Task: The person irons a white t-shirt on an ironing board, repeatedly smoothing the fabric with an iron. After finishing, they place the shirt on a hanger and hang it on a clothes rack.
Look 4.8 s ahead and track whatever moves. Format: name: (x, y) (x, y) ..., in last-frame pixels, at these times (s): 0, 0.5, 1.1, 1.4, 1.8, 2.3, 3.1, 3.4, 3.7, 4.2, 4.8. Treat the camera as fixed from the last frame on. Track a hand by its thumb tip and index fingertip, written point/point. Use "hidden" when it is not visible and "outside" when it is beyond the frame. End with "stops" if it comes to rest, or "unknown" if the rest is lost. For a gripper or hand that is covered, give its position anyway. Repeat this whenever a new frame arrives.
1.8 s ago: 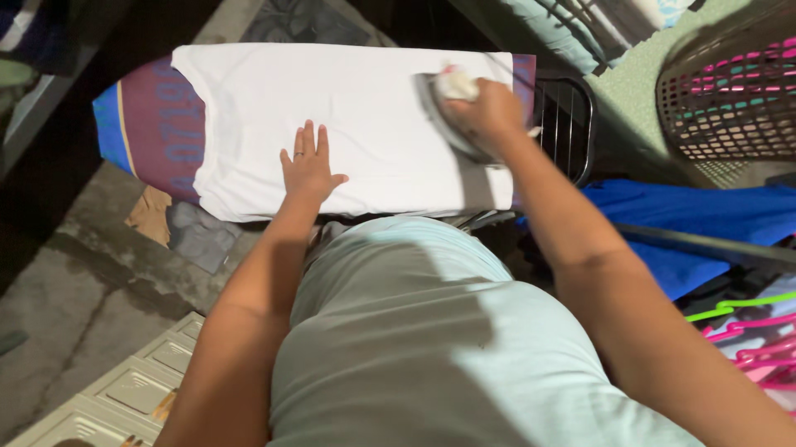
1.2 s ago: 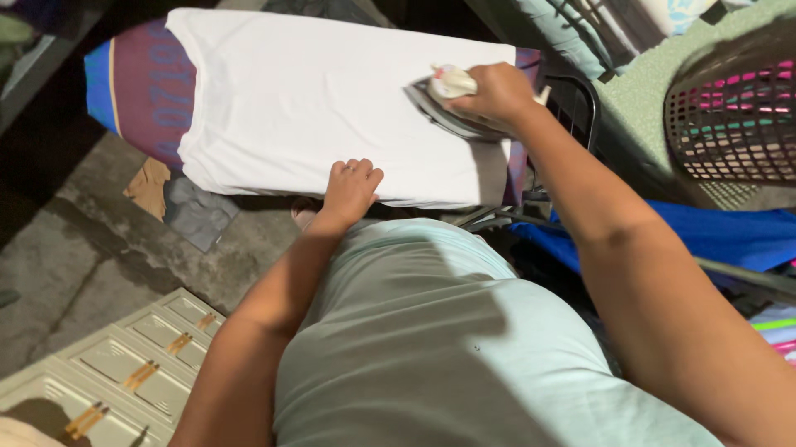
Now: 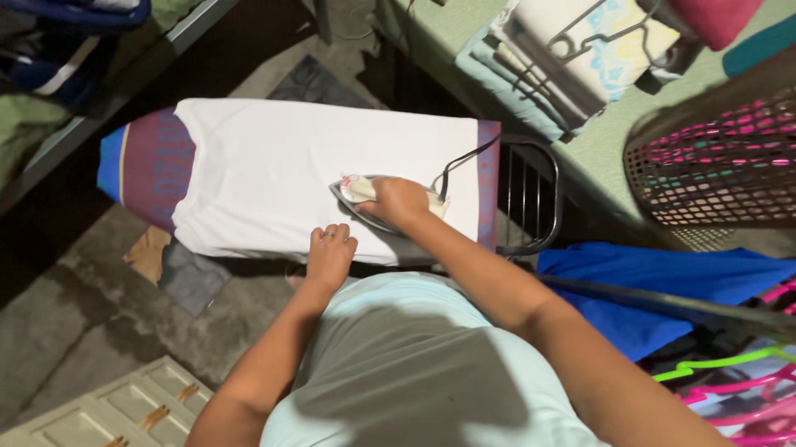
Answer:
cream clothes iron: (383, 202) (466, 200) (376, 192) (442, 179) (518, 176) (520, 172) (521, 165) (536, 167) stops
left hand: (348, 250)/(348, 252) (353, 250)/(353, 248) (351, 250)/(350, 249) (350, 239)/(349, 233) (349, 229)/(349, 223) (345, 239)/(343, 228) (345, 235)/(344, 231) (355, 242)/(355, 229) (350, 270)/(347, 265) (327, 267)/(326, 271) (256, 233)/(284, 232)
right hand: (357, 211)/(380, 200) (446, 190)/(471, 191) (350, 194)/(373, 184) (418, 165)/(442, 163) (507, 151)/(526, 159) (508, 147)/(529, 155) (514, 168)/(536, 158) (495, 210)/(515, 205) (452, 250)/(432, 253) (423, 253)/(411, 243) (432, 241)/(427, 227)

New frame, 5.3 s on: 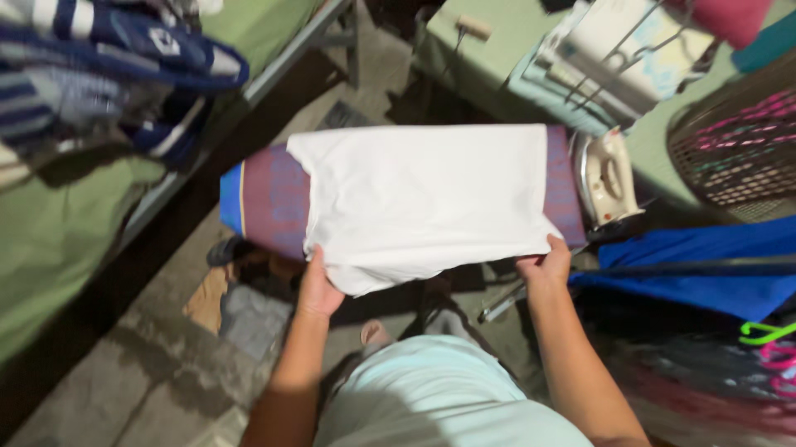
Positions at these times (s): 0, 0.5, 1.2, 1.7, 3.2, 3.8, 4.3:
white t-shirt: (425, 199) (442, 87) (432, 190) (443, 179) (451, 195) stops
left hand: (318, 247)/(340, 236) (288, 31)/(288, 15) (344, 224)/(337, 224) (355, 239)/(331, 218) (512, 254)/(509, 233) (519, 240)/(518, 227) (534, 245)/(536, 234)
right hand: (555, 230)/(542, 219) (651, 78)/(633, 72) (547, 219)/(545, 221) (559, 241)/(562, 236) (573, 146)/(576, 145) (610, 133)/(611, 130) (608, 173)/(612, 172)

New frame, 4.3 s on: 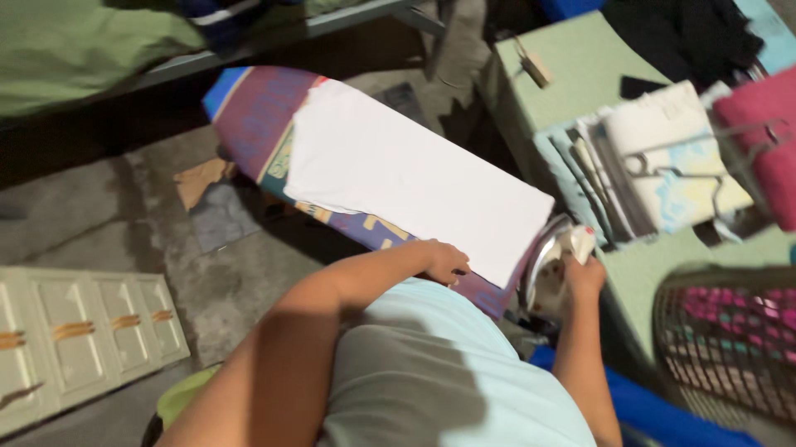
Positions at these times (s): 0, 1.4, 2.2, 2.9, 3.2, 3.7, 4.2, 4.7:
cream clothes iron: (557, 267) (346, 219) (331, 200) (302, 173) (320, 195) (276, 210) (337, 210) (304, 195)
left hand: (453, 283)/(463, 273) (273, 146)/(269, 150) (300, 134)/(298, 139) (259, 188)/(257, 190) (263, 215)/(260, 218) (235, 205)/(236, 206) (255, 211)/(253, 209) (239, 199)/(229, 186)
right hand: (565, 252)/(570, 253) (328, 221)/(347, 212) (315, 194)/(329, 187) (291, 173)/(304, 162) (310, 200)/(320, 185) (266, 220)/(275, 201) (330, 219)/(334, 200) (294, 202)/(313, 189)

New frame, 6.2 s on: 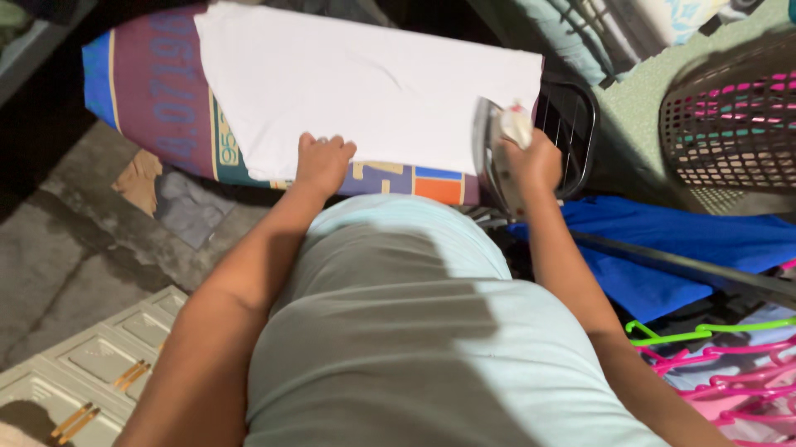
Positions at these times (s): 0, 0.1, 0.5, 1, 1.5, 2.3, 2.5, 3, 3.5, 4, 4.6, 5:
white t-shirt: (367, 99) (367, 99) (367, 99) (367, 99) (367, 99) (392, 87) (392, 92) (390, 95) (372, 87) stops
cream clothes iron: (507, 155) (518, 158) (440, 136) (486, 102) (483, 99) (472, 113) (472, 113) (472, 113) (472, 113) (456, 107) (351, 141) (353, 141)
left hand: (343, 160)/(349, 157) (343, 166)/(347, 163) (346, 174)/(348, 173) (341, 179)/(342, 181) (288, 152)/(288, 145) (288, 139)/(285, 144) (293, 156)/(281, 152) (268, 159)/(271, 143) (259, 165)/(251, 142) (264, 157)/(251, 163) (286, 160)/(278, 164) (289, 168)/(280, 167)
right hand: (502, 142)/(522, 139) (513, 142)/(532, 142) (419, 134)/(431, 118) (473, 79)/(488, 80) (470, 88)/(490, 84) (340, 146)/(341, 141) (344, 144)/(345, 144) (349, 162)/(344, 153) (392, 130)/(391, 112) (451, 94)/(474, 85) (347, 160)/(360, 132) (341, 157)/(355, 130)

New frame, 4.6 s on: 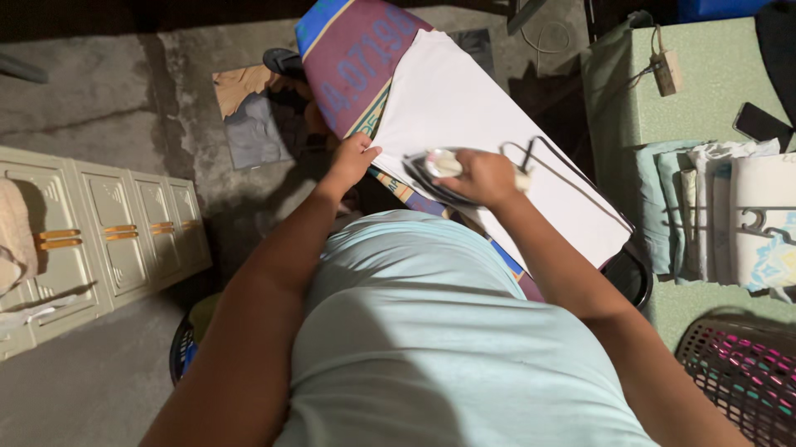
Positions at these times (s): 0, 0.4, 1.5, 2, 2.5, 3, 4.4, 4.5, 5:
white t-shirt: (485, 137) (485, 137) (485, 137) (485, 137) (485, 137) (485, 137) (485, 137) (485, 137) (508, 193)
cream clothes iron: (454, 175) (456, 176) (634, 263) (647, 273) (639, 268) (647, 272) (670, 328) stops
left hand: (380, 150)/(370, 149) (377, 157)/(369, 152) (494, 219)/(500, 212) (507, 230)/(512, 222) (511, 236)/(517, 230) (508, 237)/(514, 233) (449, 160)/(449, 127) (425, 145)/(415, 111) (433, 149)/(434, 129)
right hand: (437, 186)/(461, 171) (434, 181)/(458, 167) (618, 235)/(625, 258) (636, 242)/(637, 263) (626, 243)/(626, 263) (631, 241)/(669, 241) (545, 222)/(549, 213) (531, 223)/(535, 212) (485, 193)/(493, 185)

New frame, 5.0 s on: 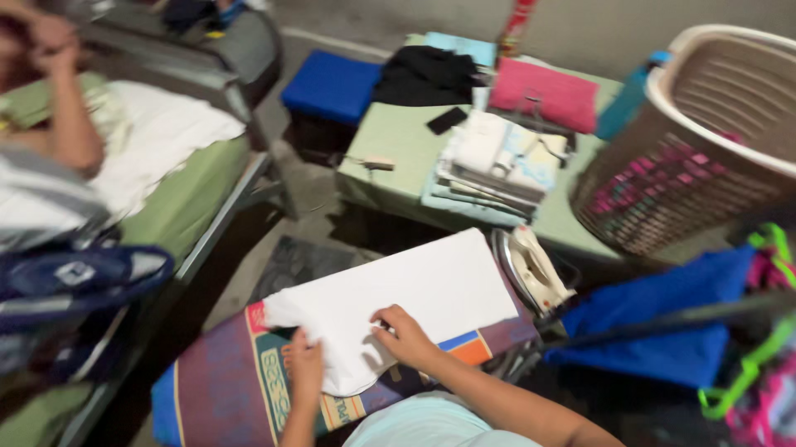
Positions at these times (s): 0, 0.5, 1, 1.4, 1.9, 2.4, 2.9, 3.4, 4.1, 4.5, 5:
white t-shirt: (392, 302) (430, 287) (537, 353) outside outside (612, 391) (542, 275) (541, 268) (579, 290) (610, 434) outside
grey plastic hanger: (522, 139) (522, 139) (522, 139) (522, 139) (522, 139) (522, 139) (522, 139) (562, 106) outside outside outside
left hand: (320, 344)/(306, 332) (380, 339)/(373, 313) (396, 306)/(415, 275) (543, 348)/(554, 344) (493, 340)/(493, 324) (462, 317)/(463, 310) (483, 280)/(485, 267) (476, 306)/(480, 300) (541, 341)/(534, 337) (649, 365)/(639, 353) (657, 369)/(638, 358)
right hand: (376, 333)/(373, 322) (412, 309)/(402, 308) (659, 394)/(661, 396) outside outside (627, 351)/(617, 345) (524, 187)/(522, 185) (510, 174)/(508, 175) (652, 374)/(636, 373) outside outside

